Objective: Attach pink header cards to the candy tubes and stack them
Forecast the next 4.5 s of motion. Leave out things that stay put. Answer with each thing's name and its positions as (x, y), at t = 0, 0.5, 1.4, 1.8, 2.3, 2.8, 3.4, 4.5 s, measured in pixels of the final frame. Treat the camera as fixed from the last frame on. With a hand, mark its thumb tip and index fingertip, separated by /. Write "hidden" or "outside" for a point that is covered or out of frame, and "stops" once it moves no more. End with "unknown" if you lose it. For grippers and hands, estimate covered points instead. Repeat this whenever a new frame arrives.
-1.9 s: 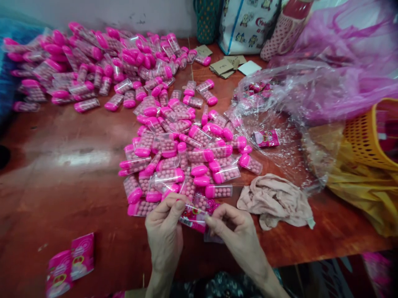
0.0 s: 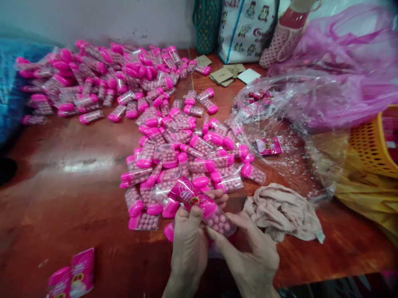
pink printed label sleeve: (190, 197) (194, 192) (202, 196) (198, 195) (191, 181) (219, 184) (238, 193) (236, 180)
clear candy tube with pink cap: (216, 219) (215, 215) (218, 222) (215, 224) (197, 210) (212, 209) (216, 211) (217, 202)
left hand: (199, 200)/(211, 195) (205, 203)/(216, 203) (211, 207)/(223, 207) (211, 209)/(224, 206) (196, 201)/(211, 207) (218, 215)/(216, 204) (223, 217)/(225, 213) (220, 205)/(219, 195)
right hand: (218, 229)/(226, 220) (209, 230)/(218, 221) (210, 228)/(207, 240) (205, 229)/(201, 238) (219, 223)/(221, 208) (219, 203)/(213, 212) (221, 205)/(221, 202) (228, 198)/(222, 205)

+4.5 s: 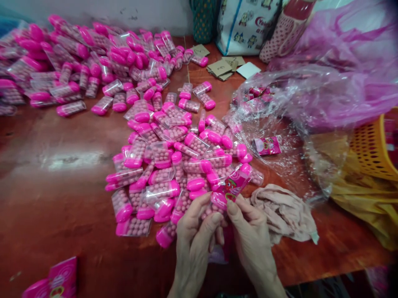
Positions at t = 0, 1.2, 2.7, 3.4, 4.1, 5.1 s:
pink printed label sleeve: (234, 184) (253, 185) (228, 185) (233, 183) stops
clear candy tube with pink cap: (213, 208) (232, 211) (226, 219) (233, 214) (234, 214) (236, 201)
left hand: (217, 212)/(216, 199) (229, 223)/(229, 202) (216, 208)/(219, 215) (221, 208)/(228, 220) (222, 207)/(230, 215) (231, 197)/(232, 185)
right hand: (225, 203)/(219, 211) (238, 210)/(228, 207) (224, 208)/(218, 221) (237, 203)/(227, 216) (240, 202)/(233, 199) (241, 203)/(239, 183)

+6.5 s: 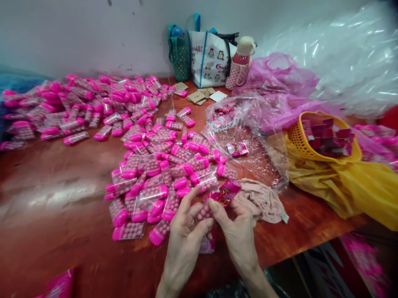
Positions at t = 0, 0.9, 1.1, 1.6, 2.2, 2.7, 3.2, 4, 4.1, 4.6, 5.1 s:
pink printed label sleeve: (226, 194) (225, 185) (220, 194) (203, 196) (196, 202) (147, 234) (86, 273) stops
clear candy tube with pink cap: (207, 209) (211, 205) (206, 210) (204, 211) (198, 209) (147, 238) (86, 274) stops
pink printed label sleeve: hidden hidden hidden hidden hidden (202, 233) (202, 233) (207, 220) (204, 220) (198, 208) (194, 209)
left hand: (214, 215)/(200, 188) (213, 208)/(201, 183) (211, 205)/(200, 183) (200, 191)/(204, 191) (196, 201)/(197, 202) unknown
right hand: (210, 200)/(209, 203) (216, 199)/(213, 213) (211, 202)/(212, 223) (190, 228)/(197, 196) (194, 215)/(192, 206) (207, 223)/(210, 208) (208, 218)/(210, 226) (218, 206)/(215, 217) (216, 206)/(215, 219) (197, 215)/(197, 223) (195, 216)/(201, 230)

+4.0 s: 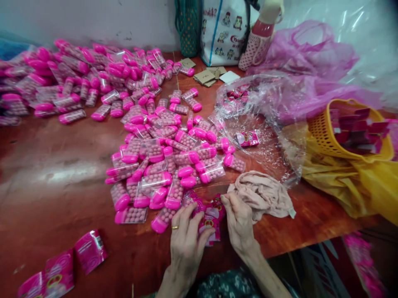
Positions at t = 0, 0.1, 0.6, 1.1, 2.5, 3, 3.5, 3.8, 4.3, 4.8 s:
pink printed label sleeve: (213, 212) (210, 211) (204, 200) (201, 201) (195, 202) (179, 202) (174, 204) (162, 205) (141, 205) (138, 210)
clear candy tube with pink cap: (180, 215) (180, 215) (180, 215) (180, 215) (180, 215) (180, 215) (180, 215) (180, 215) (178, 216) (189, 206)
left hand: (208, 225)/(203, 213) (208, 222)/(200, 204) (200, 202)/(201, 200) (201, 196)/(197, 195) (185, 198)/(179, 196) (177, 194)/(180, 192) (172, 194)/(175, 189) (152, 197)/(158, 199) (131, 202)/(136, 200) (134, 207)/(141, 201)
right hand: (224, 198)/(221, 208) (223, 198)/(221, 210) (203, 206)/(202, 214) (201, 206)/(207, 221) (189, 209)/(193, 208) (200, 201)/(195, 196) (180, 216)/(182, 222) (192, 206)/(190, 217) (187, 225)/(181, 203) (180, 210)/(194, 210)

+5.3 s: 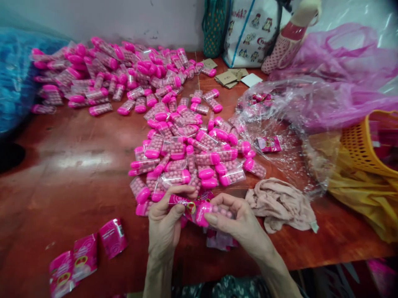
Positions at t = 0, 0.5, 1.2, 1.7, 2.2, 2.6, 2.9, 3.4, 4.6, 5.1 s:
pink printed label sleeve: (185, 206) (195, 207) (194, 188) (200, 185) (208, 183) (212, 184) (199, 177) (195, 182) (202, 191) (189, 193)
clear candy tube with pink cap: (215, 214) (216, 215) (215, 205) (217, 204) (221, 200) (220, 197) (209, 198) (209, 198) (204, 196) (189, 198)
left hand: (184, 204)/(187, 194) (189, 201)/(193, 194) (202, 200)/(201, 193) (206, 196)/(207, 193) (213, 195)/(216, 200) (214, 198)/(220, 206) (200, 189)/(207, 195) (196, 193)/(206, 197) (205, 195)/(208, 203) (194, 204)/(193, 209)
right hand: (206, 217)/(208, 213) (207, 227)/(201, 209) (201, 220)/(207, 195) (205, 210)/(214, 181) (217, 201)/(223, 178) (221, 196)/(227, 175) (214, 210)/(215, 180) (216, 215)/(212, 189) (209, 208)/(211, 199) (218, 213)/(214, 199)

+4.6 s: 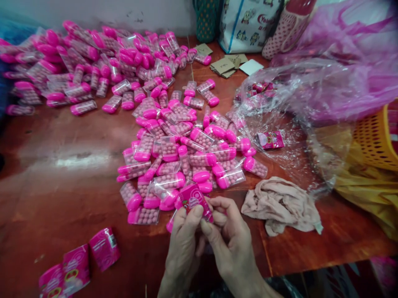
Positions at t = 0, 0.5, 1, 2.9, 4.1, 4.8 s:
pink printed label sleeve: (195, 204) (178, 208) (129, 263) (124, 255) (121, 261) (121, 261)
clear candy tube with pink cap: (198, 209) (180, 211) (130, 265) (124, 256) (121, 262) (121, 262)
pink printed label sleeve: hidden hidden (224, 235) (224, 235) (220, 236) (211, 233)
crumpled beige cloth: (282, 205) (282, 205) (279, 197) (282, 207) stops
left hand: (199, 203)/(204, 211) (188, 216)/(187, 219) (132, 261)/(113, 241) (127, 259)/(110, 246) (217, 252)/(211, 224) (206, 228)/(207, 231)
right hand: (203, 222)/(206, 209) (215, 225)/(210, 208) (269, 195)/(270, 199) (255, 218)/(263, 205) (225, 230)/(224, 237) (213, 240)/(213, 256)

